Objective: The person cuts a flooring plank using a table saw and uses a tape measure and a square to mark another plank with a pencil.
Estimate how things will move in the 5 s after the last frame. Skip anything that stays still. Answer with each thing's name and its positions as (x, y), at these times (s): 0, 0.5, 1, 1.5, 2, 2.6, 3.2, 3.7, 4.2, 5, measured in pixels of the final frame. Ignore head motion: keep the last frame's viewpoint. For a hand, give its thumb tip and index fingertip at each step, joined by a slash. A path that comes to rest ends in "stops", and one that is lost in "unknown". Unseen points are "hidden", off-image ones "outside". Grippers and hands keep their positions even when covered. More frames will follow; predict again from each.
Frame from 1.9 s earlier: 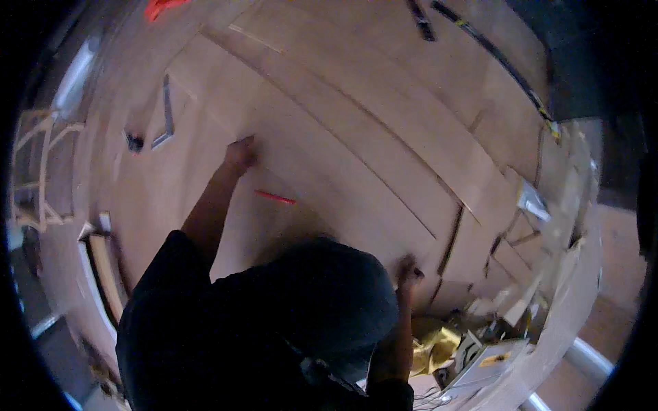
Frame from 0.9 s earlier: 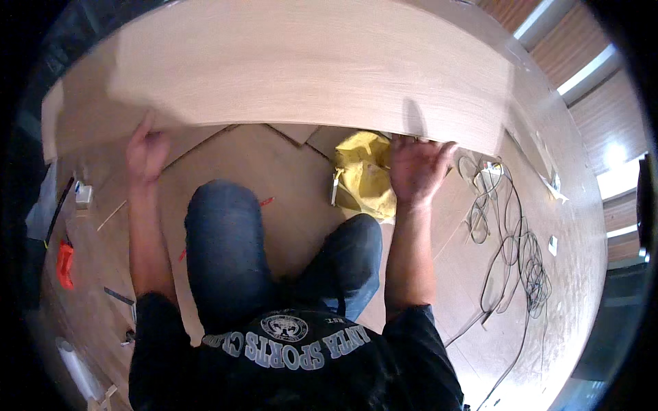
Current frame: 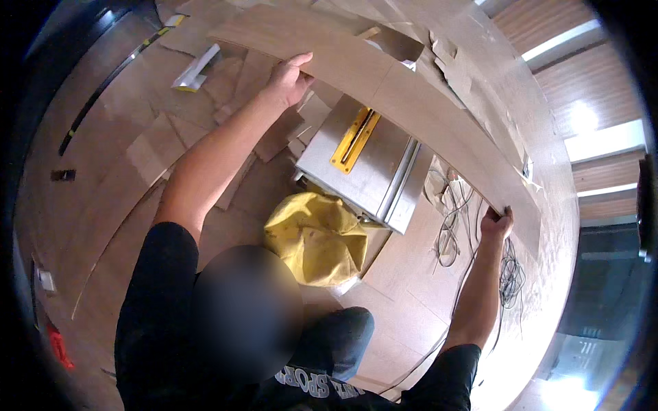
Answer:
light wood flooring plank: (406, 98) (389, 99) (386, 92) (392, 94) (398, 94) (395, 98) (396, 99) (397, 100) (396, 102) (393, 111)
left hand: (310, 52)/(313, 49) (335, 71)/(335, 73) (343, 75)/(341, 74) (343, 75)/(342, 75) (349, 77)/(346, 74) (347, 79)/(343, 73) (346, 79)/(342, 74) (345, 81)/(342, 76) (342, 84)/(338, 79) (336, 93)/(332, 89)
right hand: (509, 206)/(506, 198) (465, 209)/(460, 194) (431, 152)/(422, 148) (455, 170)/(447, 161) (445, 159)/(439, 158) (444, 161)/(438, 159) (445, 161)/(440, 160) (444, 164)/(440, 164) (442, 167)/(438, 167) (439, 178)/(434, 178)

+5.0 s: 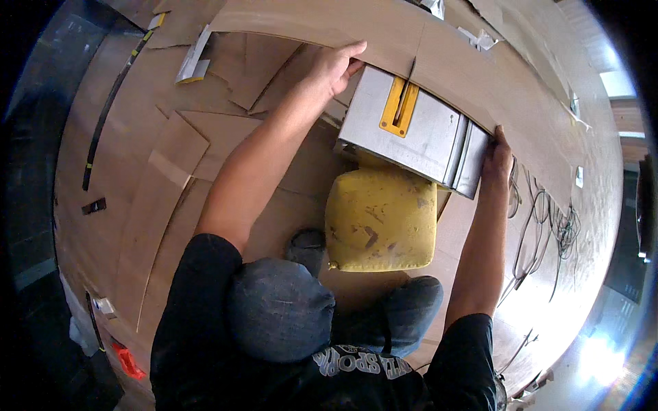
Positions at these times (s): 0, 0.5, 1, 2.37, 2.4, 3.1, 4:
light wood flooring plank: (437, 53) (437, 63) (434, 71) (431, 100) (431, 100) (456, 129) (505, 207)
left hand: (366, 42)/(360, 38) (364, 51)/(358, 43) (358, 58)/(353, 50) (346, 89)/(340, 82) (346, 90)/(340, 82) (338, 101)/(333, 91) (323, 165)/(322, 158)
right hand: (498, 126)/(493, 126) (500, 135)/(492, 131) (497, 143)/(488, 139) (491, 172)/(486, 165) (491, 172)/(486, 166) (487, 181)/(482, 186) (514, 264)/(507, 248)

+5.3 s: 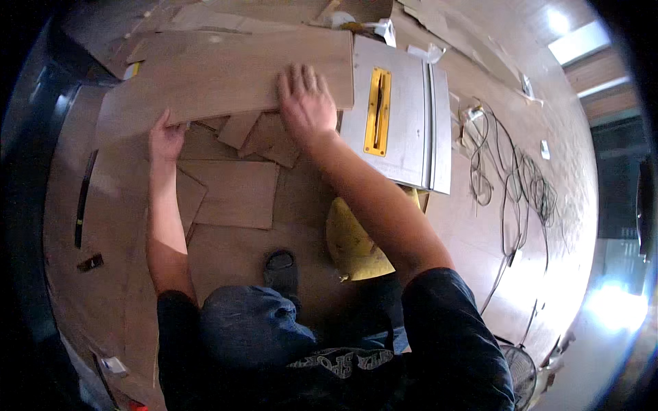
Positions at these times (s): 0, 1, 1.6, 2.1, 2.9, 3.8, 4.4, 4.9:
light wood flooring plank: (226, 77) (263, 64) (261, 66) (262, 69) (260, 76) (254, 94) (254, 110) (196, 192)
left hand: (168, 111)/(172, 105) (218, 76)/(219, 72) (215, 76)/(215, 73) (215, 76)/(216, 72) (207, 92)/(207, 90) (197, 117)/(201, 114) (194, 134)/(198, 131) (153, 261)/(152, 248)
right hand: (291, 95)/(290, 72) (331, 77)/(331, 67) (330, 79)/(329, 69) (330, 83)/(330, 70) (325, 101)/(327, 86) (318, 132)/(322, 114) (318, 153)/(323, 133) (308, 260)/(300, 242)

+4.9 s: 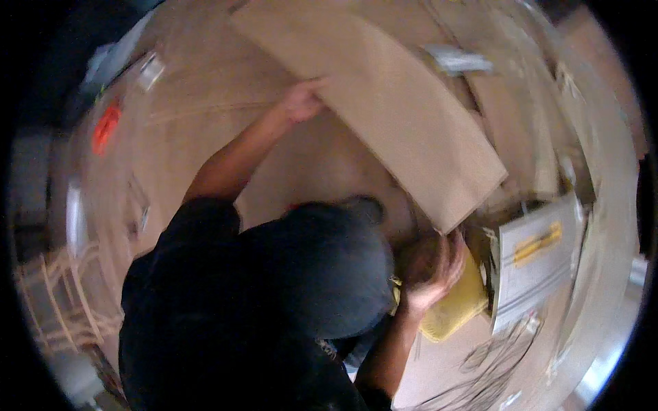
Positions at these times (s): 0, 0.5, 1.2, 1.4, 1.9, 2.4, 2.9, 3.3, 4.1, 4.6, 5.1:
light wood flooring plank: (380, 103) (225, 157) (274, 153) (274, 153) (274, 153) hidden hidden hidden hidden hidden hidden
light wood flooring plank: (236, 82) (236, 82) (256, 88) (302, 78) (396, 43) (545, 246) (586, 244) (568, 230) (566, 235) (562, 235) (559, 238)
left hand: (327, 82)/(336, 77) (198, 175)/(202, 171) (246, 108)/(253, 112) (258, 96)/(264, 99) (228, 70)/(237, 65) (424, 45)/(455, 53) (572, 138)/(572, 136) (561, 168)/(559, 164) (556, 185)/(556, 179) stops
right hand: (429, 247)/(445, 233) (442, 287)/(455, 274) (416, 347)/(423, 340) (412, 352)/(418, 345) (416, 311)/(429, 302) (496, 376)/(509, 350) (547, 367)/(548, 360) (543, 328)/(544, 321) (548, 298)/(543, 294) stops

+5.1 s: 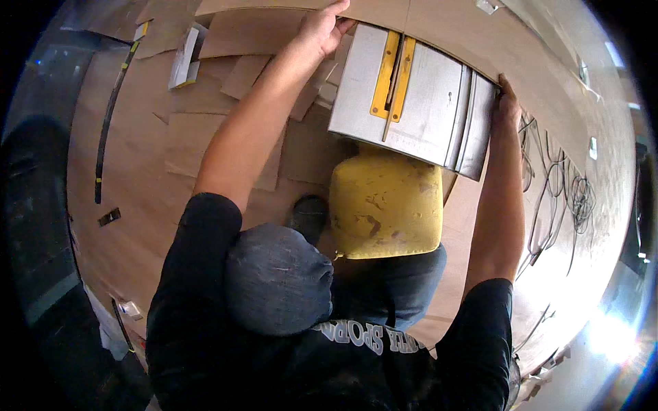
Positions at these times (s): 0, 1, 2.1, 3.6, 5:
light wood flooring plank: (427, 18) (423, 19) (416, 39) (417, 74) (435, 101)
left hand: (345, 1)/outside (340, 12)/(336, 9) (330, 37)/(327, 31) (318, 75)/(316, 66) (314, 91)/(312, 82)
right hand: (500, 74)/(494, 76) (497, 88)/(492, 91) (496, 110)/(486, 109) (492, 145)/(484, 140) (494, 157)/(489, 163)

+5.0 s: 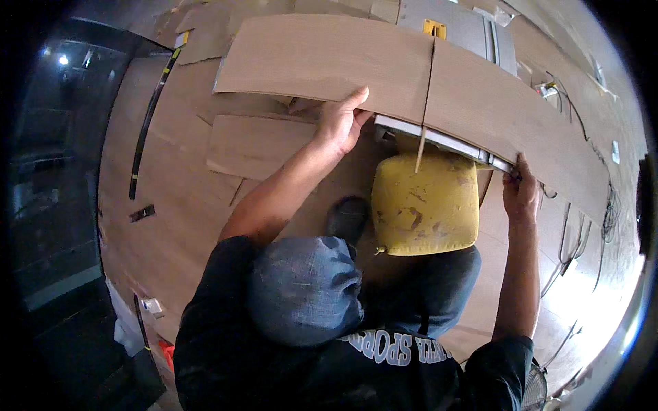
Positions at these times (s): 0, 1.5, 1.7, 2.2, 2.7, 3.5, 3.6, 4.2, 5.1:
light wood flooring plank: (468, 103) (340, 58) (304, 37) (309, 24) (314, 25) (320, 21) (320, 21) (320, 22) (315, 25)
left hand: (362, 92)/(359, 86) (210, 105)/(225, 85) (194, 102)/(199, 93) (236, 50)/(239, 46) (252, 47)/(256, 44) (250, 42)/(252, 38) (249, 42)/(252, 38) (248, 42)/(252, 40) (244, 45)/(247, 42)
right hand: (524, 156)/(519, 163) (412, 132)/(444, 112) (295, 129)/(271, 97) (365, 35)/(367, 20) (377, 36)/(381, 23) (380, 36)/(386, 29) (380, 36)/(386, 29) (380, 36)/(386, 25) (379, 42)/(381, 25)

